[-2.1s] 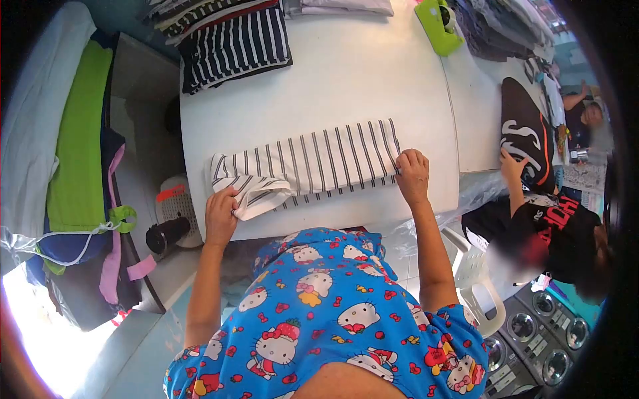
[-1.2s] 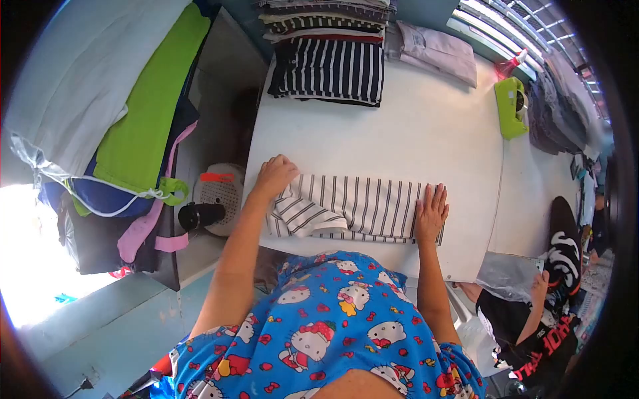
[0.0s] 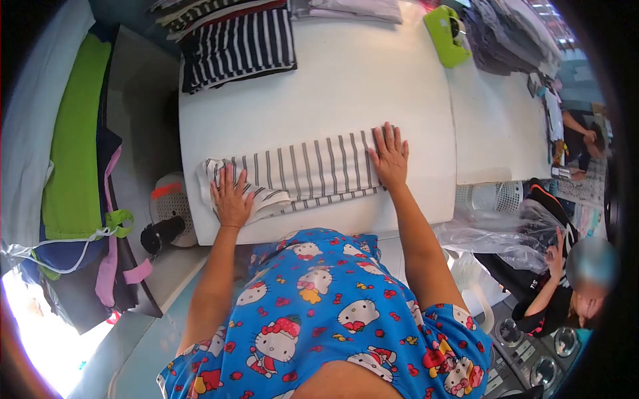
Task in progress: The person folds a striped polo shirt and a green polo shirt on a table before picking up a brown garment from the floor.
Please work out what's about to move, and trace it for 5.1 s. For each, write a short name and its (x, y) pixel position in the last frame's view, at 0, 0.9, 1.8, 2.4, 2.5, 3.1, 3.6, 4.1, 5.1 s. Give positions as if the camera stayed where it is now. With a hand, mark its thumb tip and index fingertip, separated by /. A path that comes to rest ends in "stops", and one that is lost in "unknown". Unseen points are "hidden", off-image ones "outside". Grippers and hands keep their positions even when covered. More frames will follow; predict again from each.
white polo shirt with dark stripes: (302, 174) (319, 169) (297, 168) (302, 167) (302, 166) (300, 168) (290, 138) (301, 137) (300, 146)
left hand: (252, 195)/(244, 170) (314, 193)/(310, 173) outside (259, 177)/(252, 179) (263, 175)/(255, 175) (258, 190)/(246, 182) (228, 149)/(258, 127) (234, 147)/(260, 143) (255, 162)/(259, 149)
right hand: (370, 150)/(378, 129) (409, 164)/(405, 156) (337, 152)/(340, 137) (351, 150)/(352, 146) (351, 148)/(352, 146) (340, 156)/(343, 150) (320, 192)/(316, 188) (342, 180)/(343, 165) (340, 158)/(355, 151)

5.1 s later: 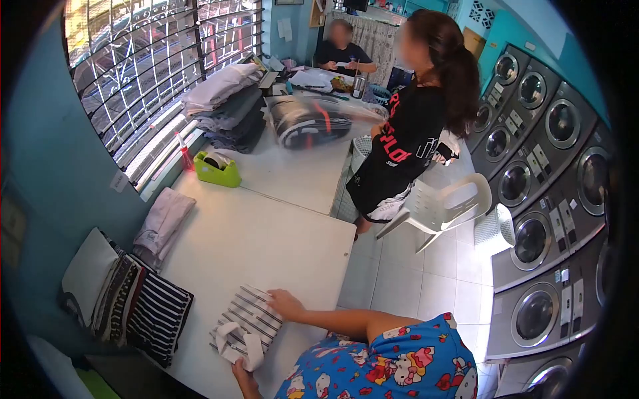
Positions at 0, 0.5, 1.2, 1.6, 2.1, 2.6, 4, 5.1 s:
white polo shirt with dark stripes: (248, 325) (241, 331) (133, 310) (151, 311) stops
left hand: (241, 358)/(236, 351) (226, 363)/(227, 357) (130, 352)/(121, 343) (144, 343)/(140, 339) (163, 370)/(157, 368) (219, 370)/(213, 366) outside outside
right hand: (266, 304)/(268, 291) (263, 319)/(266, 316) (148, 286)/(146, 281) (165, 291)/(162, 283) (189, 300)/(185, 297) (476, 281)/(523, 313) (251, 342)/(241, 344) (368, 389)/(362, 390)

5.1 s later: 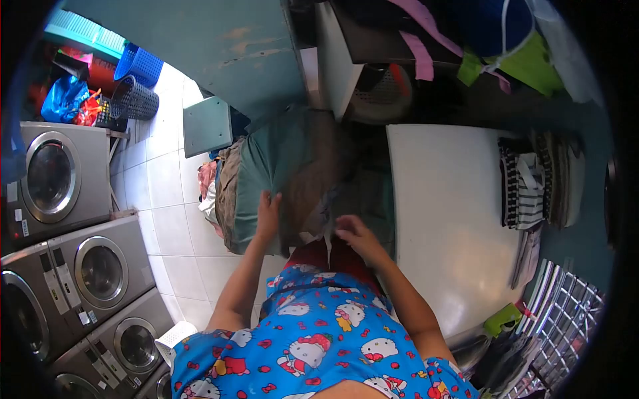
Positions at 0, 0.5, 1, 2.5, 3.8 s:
green polo shirt: (265, 175) hidden (545, 315) (476, 279) (476, 298)
right hand: (340, 232)/(339, 220) (456, 234)/(474, 214) (505, 322)/(516, 331) (416, 313)/(420, 314) (429, 309)/(425, 313)

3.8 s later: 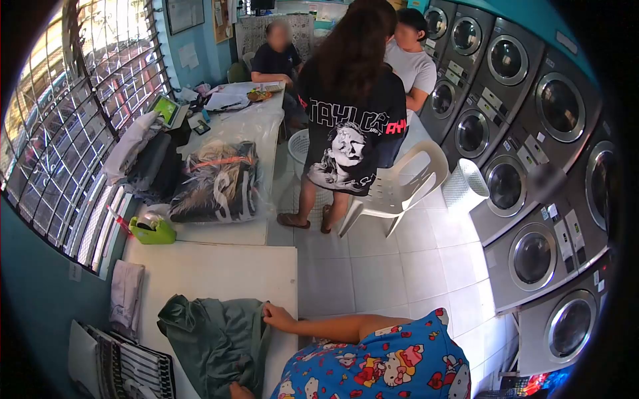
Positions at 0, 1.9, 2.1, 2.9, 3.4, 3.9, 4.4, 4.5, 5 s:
green polo shirt: (220, 341) hidden hidden (240, 385) (243, 357) (237, 365) (235, 374) stops

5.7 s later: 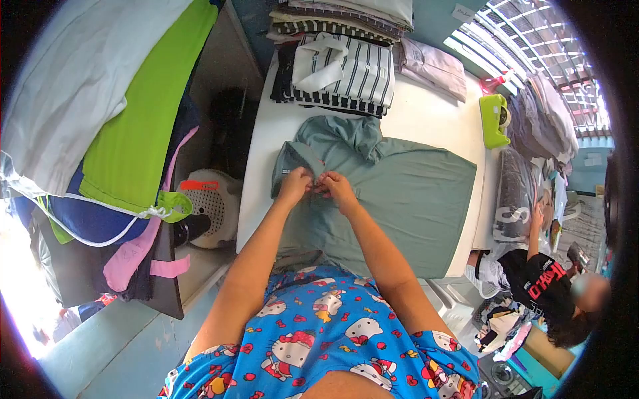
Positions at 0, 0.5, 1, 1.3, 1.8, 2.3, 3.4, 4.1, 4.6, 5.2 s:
green polo shirt: (374, 202) (375, 187) (367, 176) (368, 177) (375, 199) (375, 202) (375, 200) (375, 200) (375, 200) (364, 201)
left hand: (309, 178)/(310, 178) (315, 178)/(311, 178) (315, 181)/(309, 177) (316, 178)/(307, 172) (313, 184)/(305, 173) (311, 185)/(306, 171) (308, 182)/(302, 170) (311, 184)/(303, 173) (311, 186)/(305, 174) (285, 182)/(278, 172)
right hand: (322, 178)/(319, 181) (320, 179)/(320, 183) (323, 174)/(319, 179) (319, 178)/(319, 180) (320, 184)/(320, 184) (318, 184)/(321, 184) (321, 185)/(322, 182) (320, 188)/(322, 186) (321, 190)/(323, 185) (430, 200)/(438, 191)

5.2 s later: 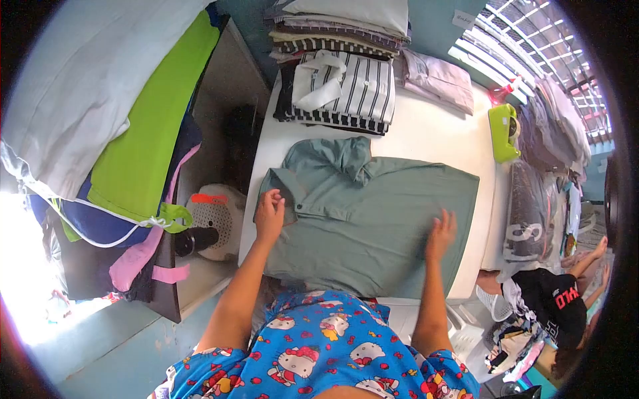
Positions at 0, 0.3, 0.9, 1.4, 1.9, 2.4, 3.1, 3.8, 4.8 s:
green polo shirt: (365, 219) (374, 225) (374, 226) (396, 237) (472, 139) (414, 203) (398, 223) (395, 223) (391, 223)
left hand: (284, 200)/(278, 190) (286, 166)/(271, 159) (283, 177)/(283, 169) (259, 170)/(262, 149) (205, 95)/(215, 70) (296, 250)/(297, 247) (287, 267)/(282, 260) (340, 248)/(341, 237) (298, 209)/(295, 200)
right hand: (434, 219)/(442, 210) (466, 224)/(476, 225) (473, 221)/(476, 215) (509, 238)/(510, 227) (562, 204)/(563, 194) (491, 243)/(491, 242) (486, 252)/(488, 248) (361, 216)/(363, 200) (473, 202)/(472, 193)

